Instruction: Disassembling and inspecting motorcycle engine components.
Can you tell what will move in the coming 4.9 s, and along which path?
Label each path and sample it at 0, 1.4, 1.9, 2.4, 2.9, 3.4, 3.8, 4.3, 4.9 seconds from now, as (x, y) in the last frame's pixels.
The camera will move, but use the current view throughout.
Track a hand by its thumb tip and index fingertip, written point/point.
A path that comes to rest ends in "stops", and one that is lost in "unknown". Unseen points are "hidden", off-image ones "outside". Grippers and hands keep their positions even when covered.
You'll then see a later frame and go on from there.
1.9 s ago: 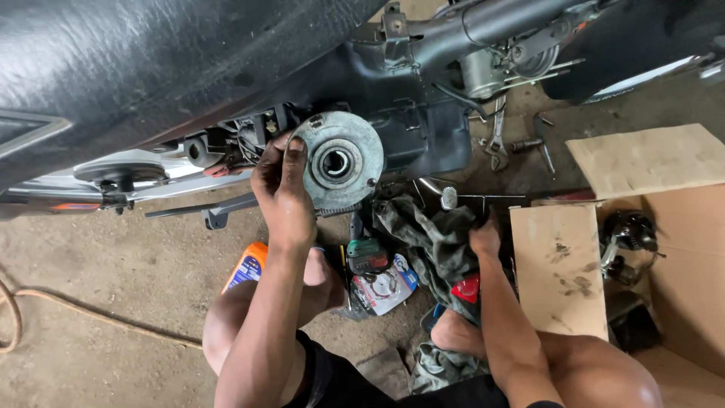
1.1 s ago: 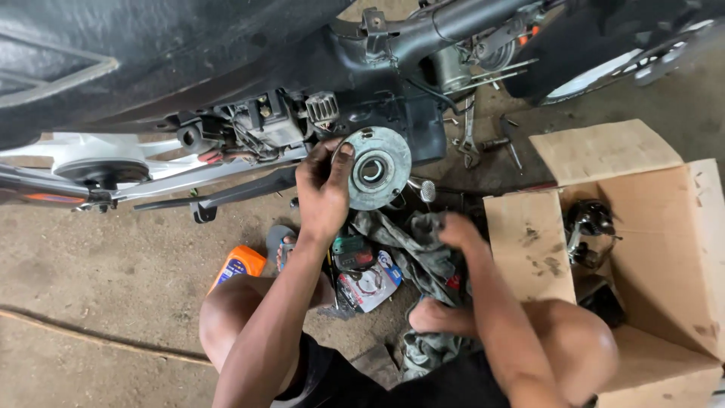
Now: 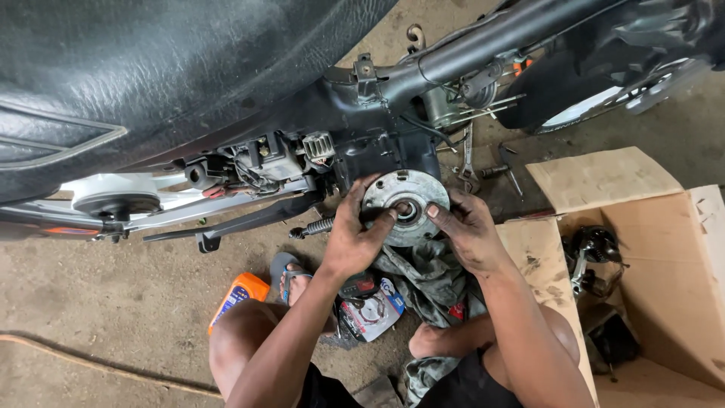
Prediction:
round metal stator plate: (404, 209) (409, 212) (410, 212) (414, 210) (414, 219) (416, 214) (408, 111) (380, 72) (373, 72)
left hand: (391, 215)/(389, 176) (393, 211)/(390, 175) (397, 217)/(389, 178) (397, 219)/(393, 186) (401, 230)/(396, 198) (403, 219)/(396, 195) (382, 190)/(372, 169) (378, 188)/(373, 168) (384, 188)/(379, 169)
right hand: (417, 207)/(421, 211) (416, 213)/(420, 207) (415, 217)/(421, 209) (422, 214)/(424, 203) (411, 228)/(423, 222) (416, 224)/(424, 224) (417, 109)/(414, 115) (400, 72)/(401, 79) (395, 71)/(396, 81)

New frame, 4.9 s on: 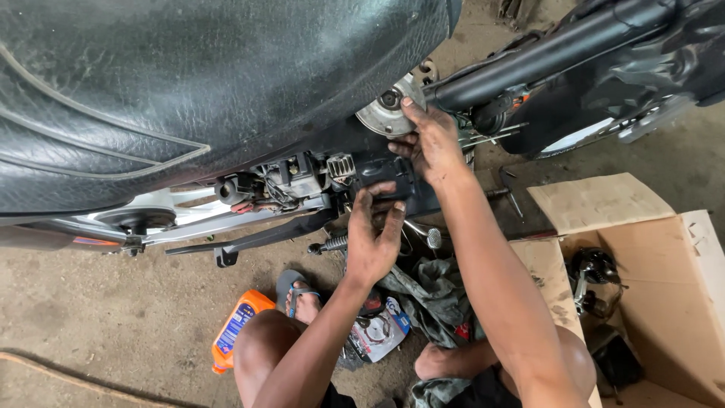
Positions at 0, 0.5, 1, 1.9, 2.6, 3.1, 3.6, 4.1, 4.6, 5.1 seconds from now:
left hand: (397, 207)/(393, 189) (393, 204)/(387, 184) (391, 202)/(388, 185) (381, 204)/(381, 192) (383, 208)/(380, 192) (367, 217)/(366, 204) (378, 227)/(374, 207) (395, 231)/(391, 206) (393, 236)/(393, 209) (386, 244)/(385, 215)
right hand: (407, 99)/(407, 108) (421, 98)/(402, 108) (426, 102)/(415, 116) unknown

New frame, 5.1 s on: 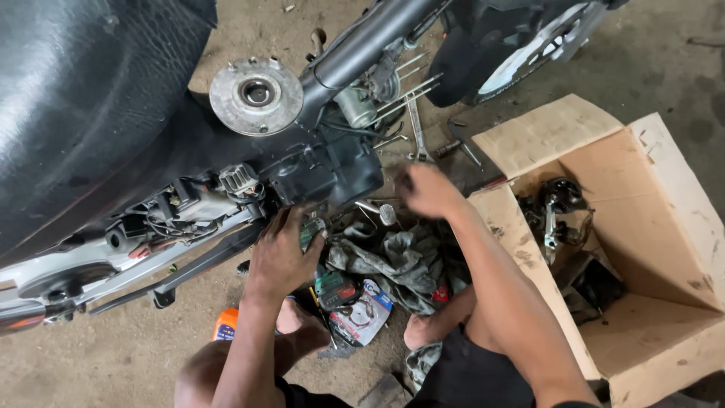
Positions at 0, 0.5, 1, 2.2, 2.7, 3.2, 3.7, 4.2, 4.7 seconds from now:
left hand: (322, 238)/(313, 209) (324, 244)/(316, 221) (332, 248)/(321, 224) (337, 238)/(335, 211) (335, 240)/(330, 212) (336, 242)/(331, 216) (338, 247)/(336, 218) (332, 240)/(329, 212) (331, 239)/(328, 214)
right hand: (395, 191)/(399, 187) (405, 202)/(410, 199) (402, 118)/(400, 116) (374, 124)/(377, 123) (370, 127)/(367, 122) (367, 125)/(369, 117) (364, 134)/(364, 133) (371, 140)/(369, 134) (433, 157)/(426, 149)

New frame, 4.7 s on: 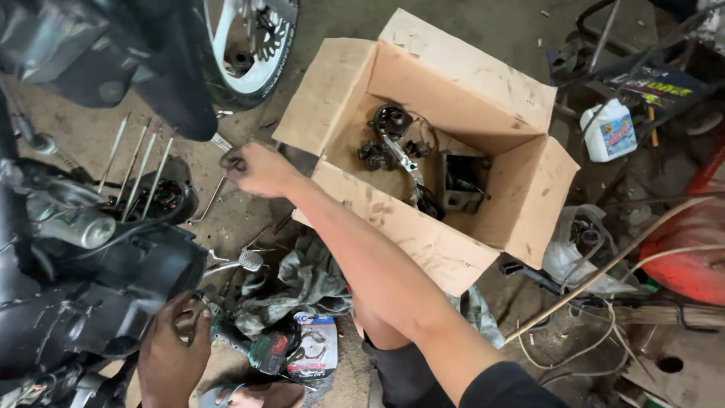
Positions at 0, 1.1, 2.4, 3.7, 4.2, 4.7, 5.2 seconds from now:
left hand: (204, 319)/(183, 299) (194, 307)/(171, 291) (210, 308)/(188, 285) stops
right hand: (233, 174)/(226, 167) (263, 160)/(249, 154) (263, 165)/(256, 158) (269, 167)/(259, 164) (267, 171)/(256, 164) stops

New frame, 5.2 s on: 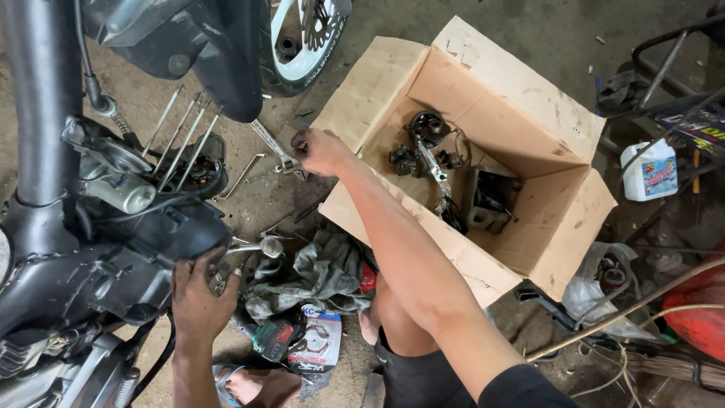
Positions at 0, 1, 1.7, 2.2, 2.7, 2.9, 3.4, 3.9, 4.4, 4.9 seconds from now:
grey-green rag: (313, 278) (313, 278) (313, 278) (313, 278) (313, 278) (319, 277) (340, 253) (354, 254) (356, 242) (367, 241)
green cordless impact wrench: (252, 326) (252, 326) (252, 326) (252, 326) (252, 326) (252, 326) (252, 326) (252, 326) (252, 326) (228, 306)
left hand: (233, 277)/(219, 252) (199, 266)/(185, 242) unknown
right hand: (307, 159)/(296, 151) (299, 163)/(285, 144) (256, 219)/(257, 197) (355, 131)/(370, 88) (278, 231)/(274, 218) (301, 263)/(308, 251) (354, 268)/(356, 266) (385, 259)/(381, 251) (354, 261)/(342, 247) (357, 252)/(362, 254)

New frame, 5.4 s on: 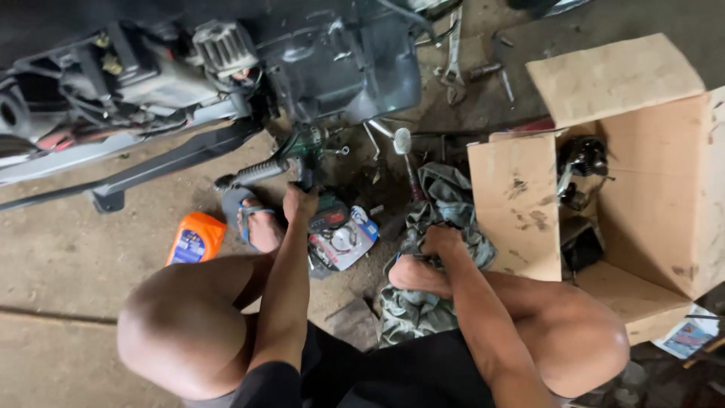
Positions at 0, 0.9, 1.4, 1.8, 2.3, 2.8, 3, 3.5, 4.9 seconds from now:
grey-green rag: (444, 232) (447, 247) (442, 236) (445, 234) (450, 233) (442, 226) stops
green cordless impact wrench: (308, 179) (293, 173) stops
left hand: (314, 188)/(298, 190) (353, 205)/(345, 198) (365, 224)/(360, 211) (360, 216)/(361, 205) (352, 213)/(351, 202) (349, 213)/(348, 214) (349, 211)/(348, 213) (346, 206)/(346, 203) (380, 211)/(381, 199)
right hand: (429, 246)/(436, 246) (445, 238)/(456, 236) (445, 227)/(455, 231) (444, 221)/(451, 225) (447, 220)/(454, 221) (445, 217)/(451, 219) (446, 216)/(452, 220) (458, 198)/(462, 199) outside

